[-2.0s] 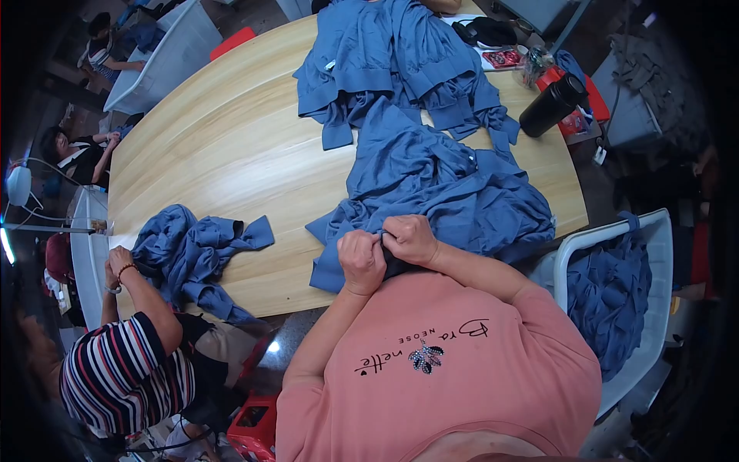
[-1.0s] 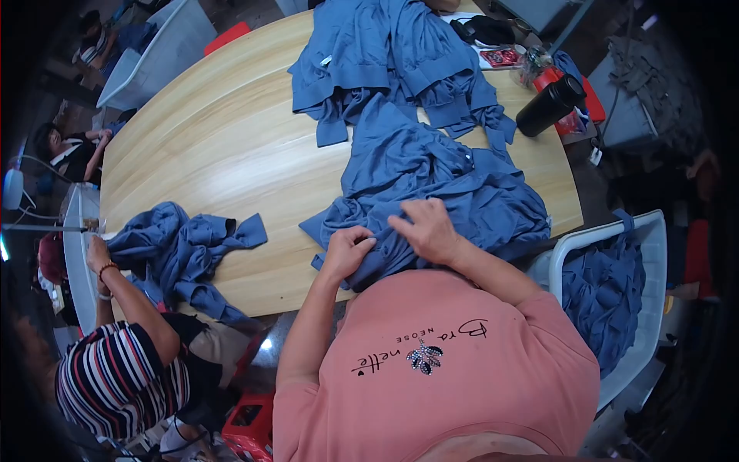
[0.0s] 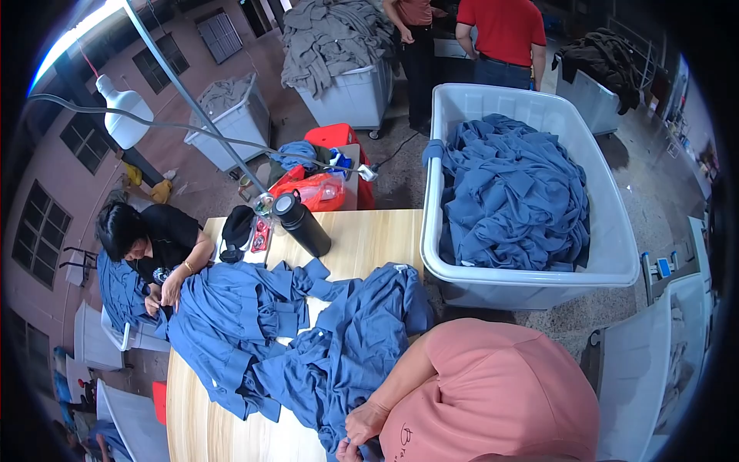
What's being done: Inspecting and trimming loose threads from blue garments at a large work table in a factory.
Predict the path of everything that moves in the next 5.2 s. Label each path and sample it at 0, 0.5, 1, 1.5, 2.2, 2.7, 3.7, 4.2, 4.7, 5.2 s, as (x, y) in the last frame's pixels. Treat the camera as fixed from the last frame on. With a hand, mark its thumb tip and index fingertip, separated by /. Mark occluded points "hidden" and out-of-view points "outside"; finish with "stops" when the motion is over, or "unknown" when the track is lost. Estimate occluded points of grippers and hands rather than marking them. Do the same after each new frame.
blue knit garment: (341, 364) (341, 366) (346, 363) (341, 381) (355, 397) (350, 388) (341, 404) (340, 404) (329, 398) (330, 404)
left hand: (356, 441)/(355, 437) (363, 442)/(361, 437) (356, 442)/(352, 439) (352, 445)/(350, 443) outside (334, 455)/(329, 451) outside (343, 438)/(326, 435) (333, 427)/(332, 425) (335, 432)/(334, 432)
right hand: (364, 444)/(363, 437) (367, 441)/(362, 436) (358, 439)/(357, 433) (357, 438)/(357, 433) (380, 371)/(378, 358) (386, 423)/(381, 416) (337, 349)/(329, 349) (347, 374)/(335, 373) (354, 425)/(347, 428) (347, 423)/(340, 425)

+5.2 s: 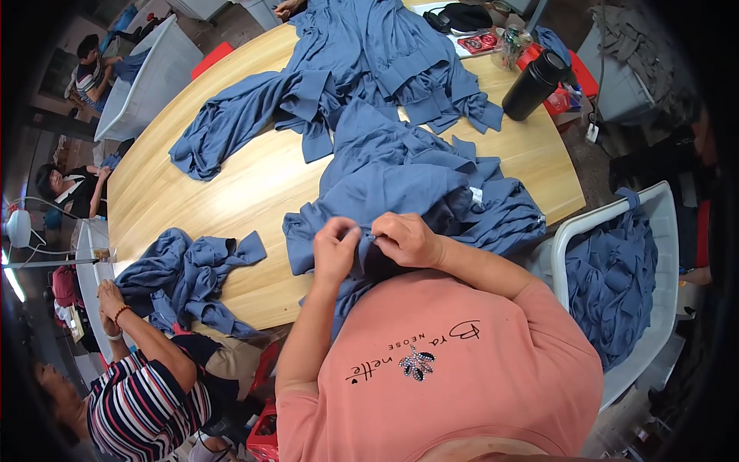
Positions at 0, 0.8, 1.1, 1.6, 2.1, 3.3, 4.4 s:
blue knit garment: (393, 208) (389, 214) (388, 214) (389, 215) (363, 221) (375, 217) (385, 208)
left hand: (356, 232)/(355, 232) (339, 260)/(345, 272) (355, 248)/(355, 237) (367, 254)/(371, 251) (382, 254)/(383, 251) (371, 247)/(370, 247) (361, 232)/(360, 231)
right hand: (380, 240)/(379, 235) (374, 270)/(358, 258) (384, 264)/(376, 264) (387, 261)/(385, 260) (390, 261)/(380, 259) (380, 248)/(383, 245) (381, 248)/(383, 247)

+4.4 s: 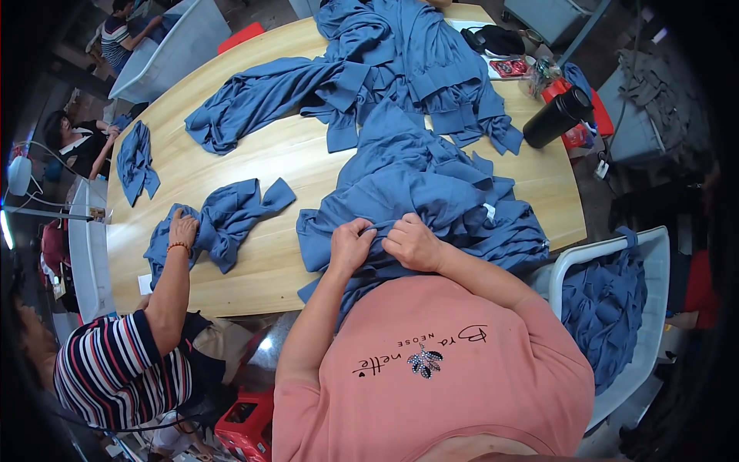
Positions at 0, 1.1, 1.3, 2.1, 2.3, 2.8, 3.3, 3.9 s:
left hand: (374, 231)/(372, 229) (379, 251)/(379, 251) (384, 252)/(386, 252) (382, 248)/(385, 246) (382, 249)/(385, 247) (377, 248)/(379, 244) (360, 239)/(362, 236) (371, 251)/(360, 244)
right hand: (393, 249)/(395, 248) (399, 260)/(398, 258) (399, 254)/(393, 253) (395, 253)/(394, 253) (394, 252)/(391, 251) (390, 248)/(390, 244) (398, 234)/(407, 229) (382, 248)/(379, 243)

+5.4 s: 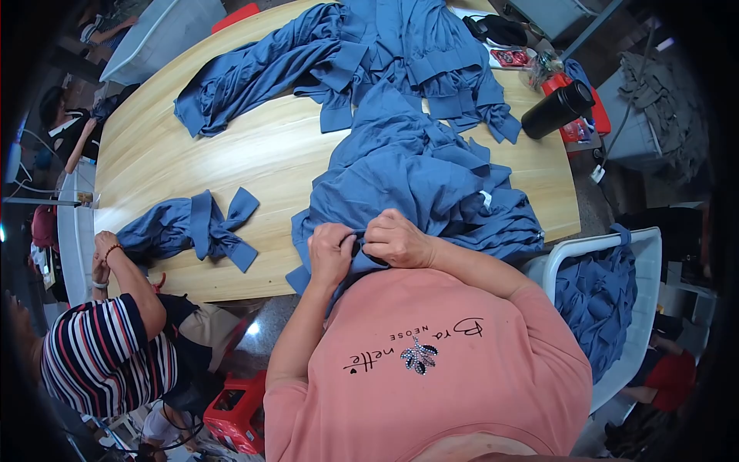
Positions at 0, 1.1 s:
left hand: (350, 234)/(347, 232) (364, 237)/(366, 236)

